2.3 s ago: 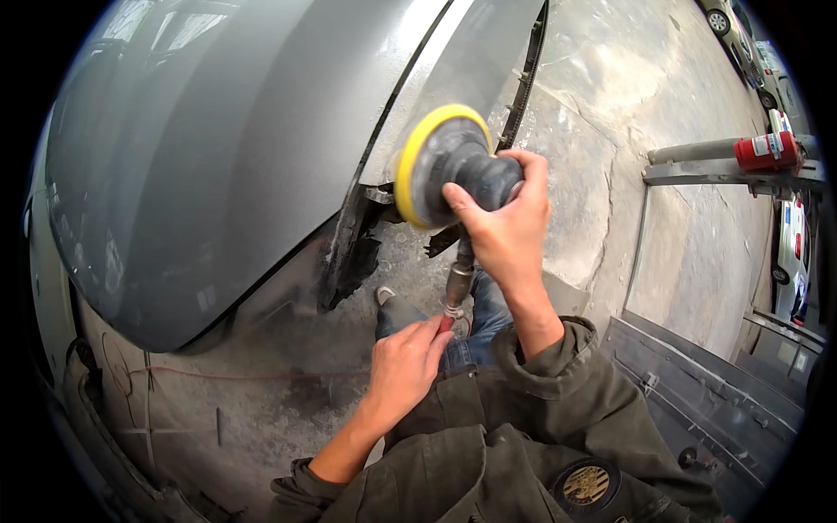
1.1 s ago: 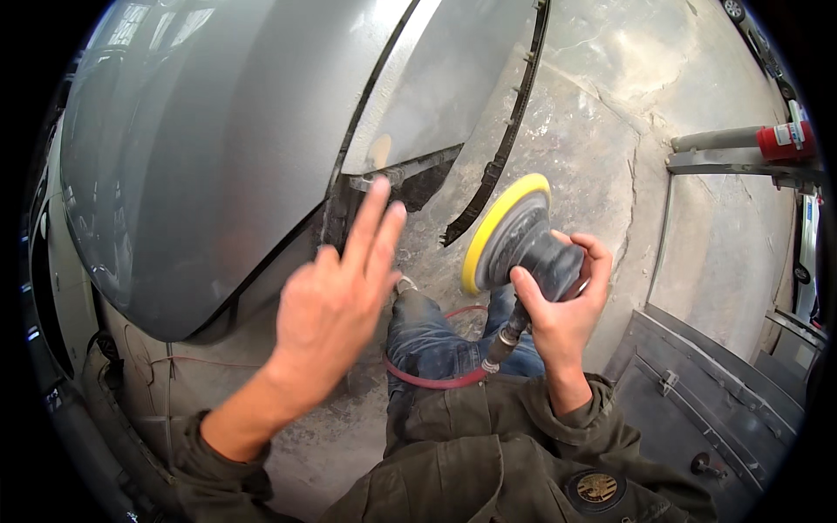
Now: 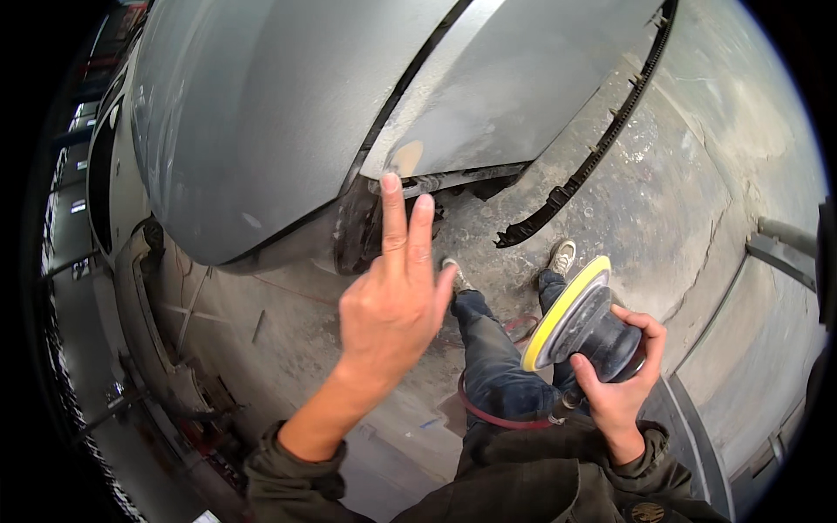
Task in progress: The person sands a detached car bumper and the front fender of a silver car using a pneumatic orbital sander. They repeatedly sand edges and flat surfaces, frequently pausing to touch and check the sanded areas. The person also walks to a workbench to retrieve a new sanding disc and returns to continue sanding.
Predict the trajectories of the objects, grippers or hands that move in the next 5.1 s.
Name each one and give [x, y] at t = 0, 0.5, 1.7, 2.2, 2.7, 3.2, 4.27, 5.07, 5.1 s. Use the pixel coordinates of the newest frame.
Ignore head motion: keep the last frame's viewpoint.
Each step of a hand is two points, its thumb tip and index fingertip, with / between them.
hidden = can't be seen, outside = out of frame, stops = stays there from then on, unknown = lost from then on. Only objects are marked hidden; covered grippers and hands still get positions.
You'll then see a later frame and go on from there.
pneumatic orbital sander: [588, 329] [593, 357] [256, 388] [174, 299] [161, 253] [132, 217] [119, 129] [118, 147] [118, 151]
red air hose: [497, 420] [507, 448] [301, 443] [295, 369] [213, 317] [143, 245] [122, 146] [175, 139] [174, 138]
worn orange-yellow sanding disc: hidden hidden [252, 394] [170, 296] [158, 250] [131, 217] [118, 130] [118, 148] [118, 152]
left hand: [440, 270]/[420, 195] [460, 261]/[434, 205] [303, 444]/[292, 426] [298, 391]/[301, 392] [212, 327]/[214, 324] [138, 228]/[147, 221] [122, 135]/[128, 131] [170, 153]/[172, 158] [169, 153]/[171, 158]
right hand: [573, 360]/[628, 315] [578, 383]/[630, 338] [259, 401]/[252, 372] [170, 293]/[173, 291] [157, 249]/[160, 250] [132, 206]/[131, 214] [118, 124]/[121, 123] [118, 150]/[118, 154] [118, 153]/[119, 157]

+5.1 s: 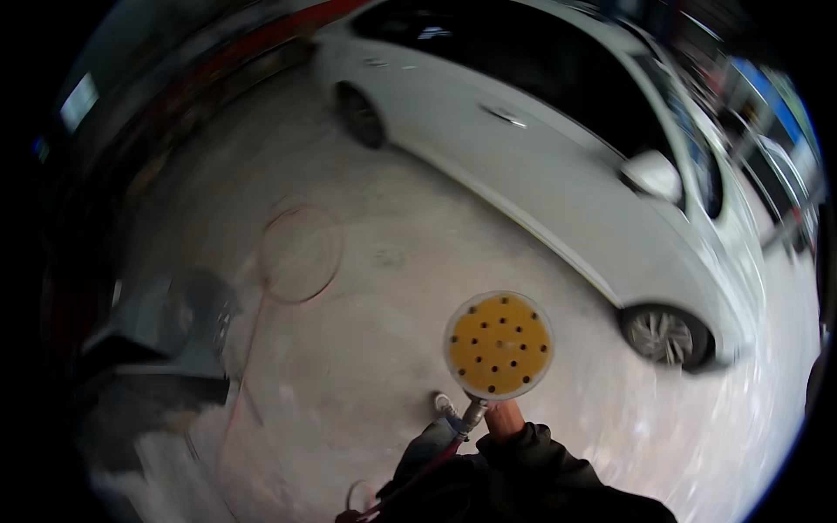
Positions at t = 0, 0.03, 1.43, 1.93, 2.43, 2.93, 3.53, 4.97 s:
pneumatic orbital sander: [498, 354] [487, 337] [289, 75] [244, 85] [223, 73] [221, 73] stops
red air hose: [412, 480] [415, 477] [328, 191] [303, 181] [252, 165] [223, 151] [251, 132] [270, 100]
worn orange-yellow sanding disc: [498, 345] [487, 327] [286, 68] [240, 82] [221, 73] stops
left hand: [364, 508]/[355, 500] [362, 510]/[354, 505] [325, 244]/[331, 252] [353, 164]/[360, 174] [286, 151]/[292, 154] [241, 148]/[246, 149] [279, 110]/[285, 109] [262, 108]/[265, 109]
right hand: [486, 350]/[468, 336] [479, 334]/[462, 321] [290, 70]/[286, 77] [243, 84]/[243, 88] [226, 72]/[225, 79] [218, 75]/[217, 83] [214, 79]/[214, 84] [211, 78]/[211, 82]

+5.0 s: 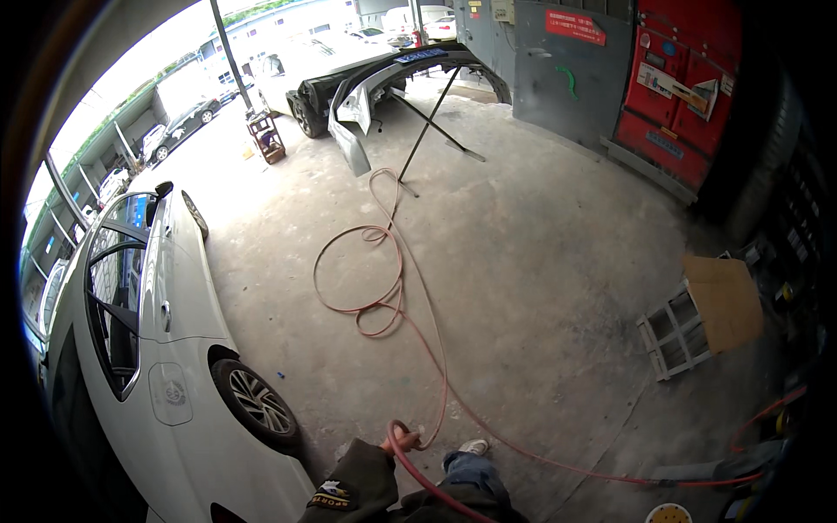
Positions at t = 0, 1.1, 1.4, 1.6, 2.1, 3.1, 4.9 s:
pneumatic orbital sander: [668, 515] outside outside outside outside hidden hidden
red air hose: [412, 468] [435, 493] [457, 504] [490, 512] outside hidden hidden
worn orange-yellow sanding disc: [668, 515] outside outside hidden hidden hidden hidden
left hand: [418, 433]/[417, 440] [400, 463]/[394, 463] [427, 472]/[434, 471] [483, 460]/[489, 454] outside unknown
right hand: [663, 479]/[649, 466] outside outside unknown

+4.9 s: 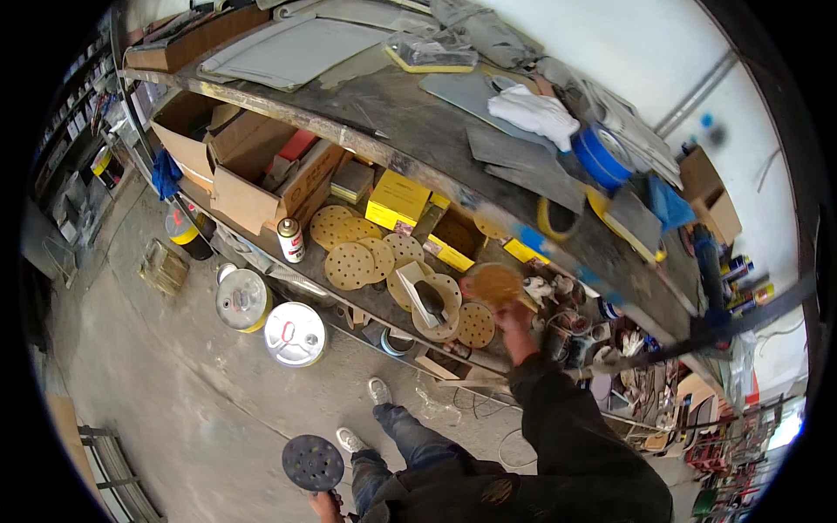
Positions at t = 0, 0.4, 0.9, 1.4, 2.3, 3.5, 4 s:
pneumatic orbital sander: [314, 465] [328, 467] [335, 470] [340, 492] outside hidden hidden
worn orange-yellow sanding disc: [494, 286] [517, 252] [537, 219] hidden hidden hidden hidden
yellow sanding disc with white spots: [492, 226] [492, 226] [492, 226] [463, 239] outside hidden hidden
left hand: [323, 479]/[325, 484] [334, 479]/[341, 484] [343, 479]/[349, 482] [351, 514]/[363, 508] outside unknown
right hand: [499, 309]/[503, 310] [551, 262]/[550, 265] [526, 238]/[526, 234] [456, 267]/[450, 261] unknown

